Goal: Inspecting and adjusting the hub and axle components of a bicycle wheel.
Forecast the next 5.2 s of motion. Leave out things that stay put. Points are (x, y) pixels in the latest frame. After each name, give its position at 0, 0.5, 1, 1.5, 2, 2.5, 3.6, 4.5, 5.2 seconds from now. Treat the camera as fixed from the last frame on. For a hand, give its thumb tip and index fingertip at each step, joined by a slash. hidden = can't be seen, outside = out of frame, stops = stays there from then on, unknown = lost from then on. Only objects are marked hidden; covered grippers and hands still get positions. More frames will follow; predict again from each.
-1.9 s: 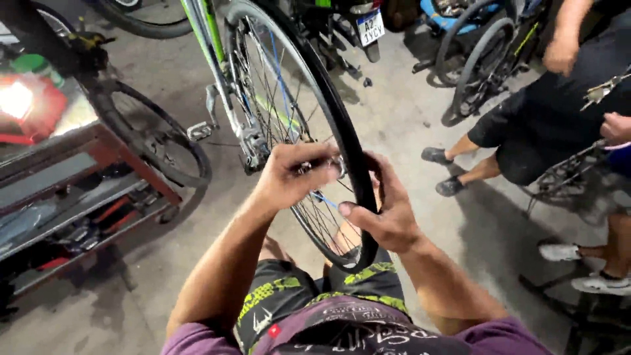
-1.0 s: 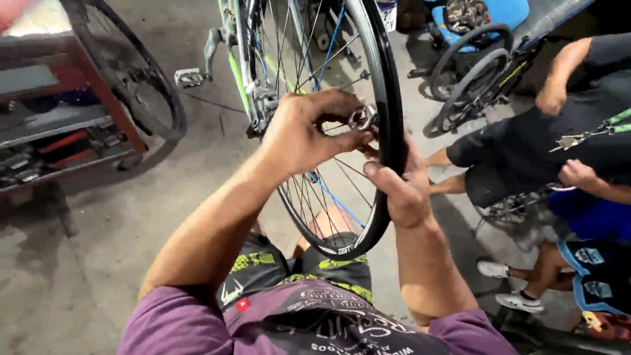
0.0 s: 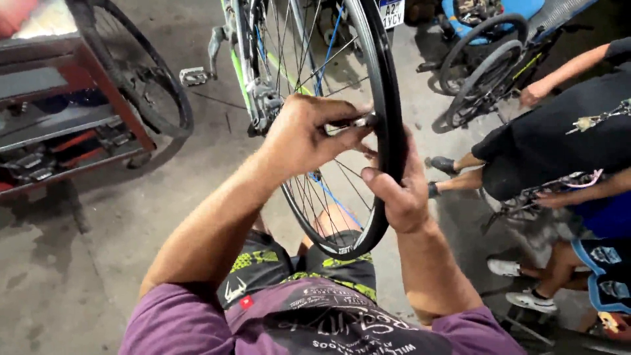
round silver spoke wrench: (364, 120) (369, 126) (364, 157) (357, 110) (362, 111) (367, 112) (358, 111) (365, 124) (339, 130)
black bicycle wheel with some blue spokes: (327, 113) (332, 113) (325, 113) (325, 115) (326, 116) (331, 116) (326, 117) (353, 113) (332, 109)
left hand: (370, 132)/(366, 127) (365, 136)/(380, 118) (373, 181)/(378, 142) (371, 129)/(355, 97) (359, 118)/(372, 111) (358, 113)/(370, 96) (368, 131)/(361, 101) (360, 123)/(373, 114) (352, 143)/(346, 114)
right hand: (363, 172)/(381, 112) (368, 177)/(387, 128) (381, 168)/(400, 108) (372, 167)/(376, 122) (370, 170)/(380, 118) (366, 171)/(387, 117) (377, 175)/(376, 134) (361, 185)/(390, 124) (358, 148)/(366, 85)

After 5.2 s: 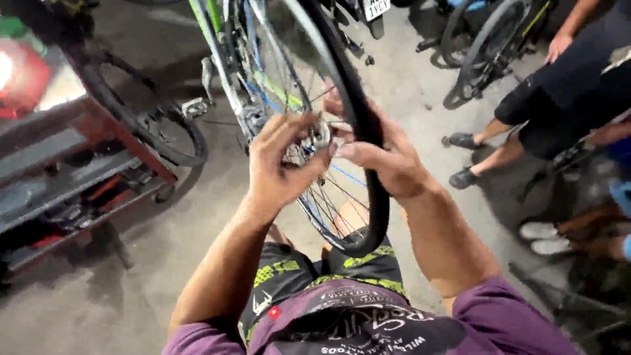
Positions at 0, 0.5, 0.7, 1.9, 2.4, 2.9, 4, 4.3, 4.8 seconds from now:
round silver spoke wrench: (319, 136) (322, 103) (329, 107) (339, 116) (334, 112) (340, 153) (341, 115) (339, 117) (338, 120)
black bicycle wheel with some blue spokes: (308, 118) (302, 126) (303, 126) (307, 116) (307, 120) (301, 119) (302, 129) (300, 134) (307, 133)
left hand: (334, 146)/(322, 120) (335, 120)/(320, 93) (337, 125)/(334, 98) (340, 126)/(348, 103) (330, 120)/(336, 106) (356, 168)/(349, 139) (338, 135)/(340, 115) (340, 134)/(336, 114) (334, 133)/(339, 112)
right hand: (339, 151)/(337, 88) (355, 165)/(351, 105) (355, 164)/(350, 111) (346, 173)/(359, 102) (350, 173)/(346, 113) (346, 163)/(352, 109) (345, 168)/(354, 118) (348, 158)/(355, 103) (360, 161)/(371, 111)

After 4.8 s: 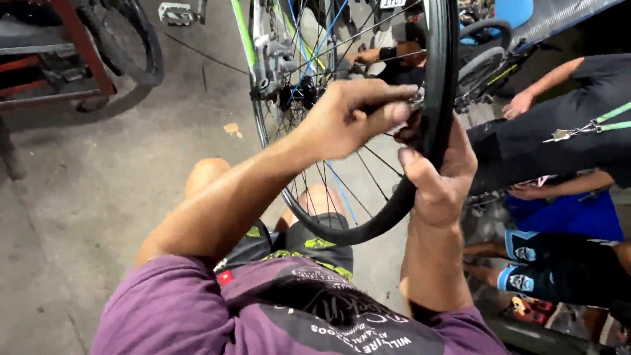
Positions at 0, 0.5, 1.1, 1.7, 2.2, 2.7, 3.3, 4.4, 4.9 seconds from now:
round silver spoke wrench: (415, 100) (410, 109) (393, 144) (405, 81) (406, 91) (401, 100) hidden (404, 111) (394, 110)
black bicycle wheel with some blue spokes: (355, 99) (355, 99) (357, 97) (361, 99) (371, 89) (379, 79) (401, 90) (388, 80) (384, 77)
left hand: (407, 112)/(418, 91) (410, 106)/(420, 89) (407, 158)/(406, 128) (396, 103)/(405, 61) (404, 96)/(404, 82) (398, 109)/(406, 89) (386, 185)/(389, 163) (409, 133)/(400, 104) (390, 131)/(401, 95)
right hand: (403, 151)/(435, 102) (396, 162)/(409, 132) (400, 137)/(415, 79) (400, 156)/(408, 100) (389, 163)/(432, 96) (382, 167)/(406, 105) (382, 168)/(409, 100) (386, 170)/(396, 127) (375, 169)/(391, 122)

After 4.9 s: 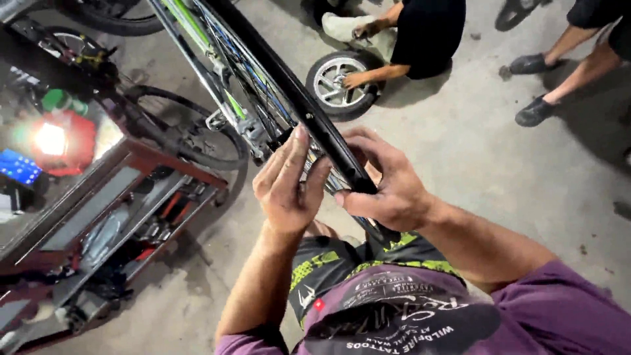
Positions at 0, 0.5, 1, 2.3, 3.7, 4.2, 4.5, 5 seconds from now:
round silver spoke wrench: (310, 146) (309, 146) hidden (318, 165) (288, 149) (286, 142) (299, 156) (310, 142)
black bicycle wheel with some blue spokes: (291, 123) (286, 122) (281, 135) (286, 135) (280, 145) (271, 154) (289, 144) (274, 153)
left hand: (328, 158)/(306, 132) (319, 161)/(316, 146) (324, 148)/(330, 148) (320, 174)/(330, 149) (304, 160)/(278, 140) (285, 153)/(279, 136) (303, 170)/(297, 140) (317, 155)/(302, 132)
right hand: (334, 197)/(324, 150) (340, 199)/(326, 121) (363, 165)/(338, 127) (339, 157)/(333, 161) (347, 184)/(341, 159) (334, 193)/(325, 114) (356, 185)/(351, 127) (337, 197)/(315, 128)

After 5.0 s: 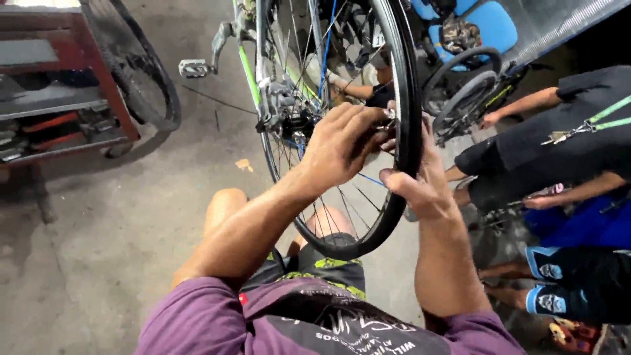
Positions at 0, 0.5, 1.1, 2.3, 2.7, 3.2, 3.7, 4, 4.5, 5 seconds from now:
round silver spoke wrench: (388, 122) (387, 140) (385, 157) (386, 127) (389, 129) (373, 85) (385, 83) (387, 91) (380, 110) (365, 137)
left hand: (386, 136)/(388, 111) (385, 147)/(389, 132) (391, 175)/(391, 144) (386, 143)/(392, 120) (385, 125)/(385, 119) (385, 105)/(372, 65) (380, 91)/(386, 77) (382, 88)/(387, 83) (385, 91)/(386, 88) (372, 158)/(372, 123)
right hand: (380, 179)/(392, 115) (380, 177)/(394, 129) (390, 166)/(395, 139) (385, 176)/(416, 128) (383, 178)/(415, 138) (380, 194)/(387, 142) (388, 176)/(401, 119) (387, 170)/(403, 107) (381, 180)/(408, 122) (381, 153)/(383, 106)

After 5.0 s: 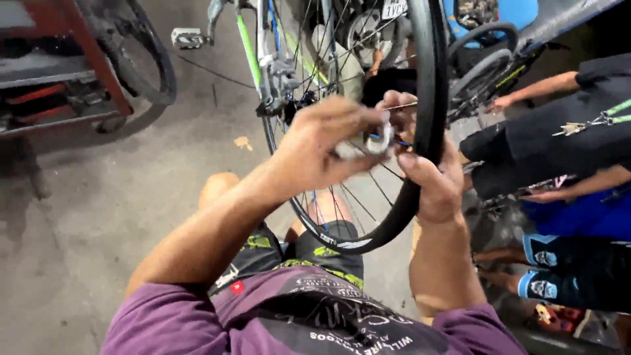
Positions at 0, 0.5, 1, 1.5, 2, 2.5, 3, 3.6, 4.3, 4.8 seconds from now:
round silver spoke wrench: (379, 137) (401, 116) (397, 113) (401, 119) (405, 124) (401, 128) (379, 116) (401, 98) (401, 99) (407, 111)
left hand: (386, 161)/(388, 123) (403, 134)/(409, 106) (404, 140)/(401, 110) (403, 123)/(409, 94) (401, 142)/(408, 100) (402, 113)/(410, 106) (386, 134)/(379, 81) (404, 119)/(398, 93) (396, 99)/(395, 88) (401, 121)/(413, 88)
right hand: (396, 157)/(401, 100) (405, 168)/(414, 117) (402, 166)/(414, 105) (402, 168)/(416, 112) (402, 166)/(425, 115) (393, 178)/(403, 143) (400, 152)/(404, 88) (398, 156)/(413, 94) (398, 158)/(418, 109) (403, 158)/(421, 98)

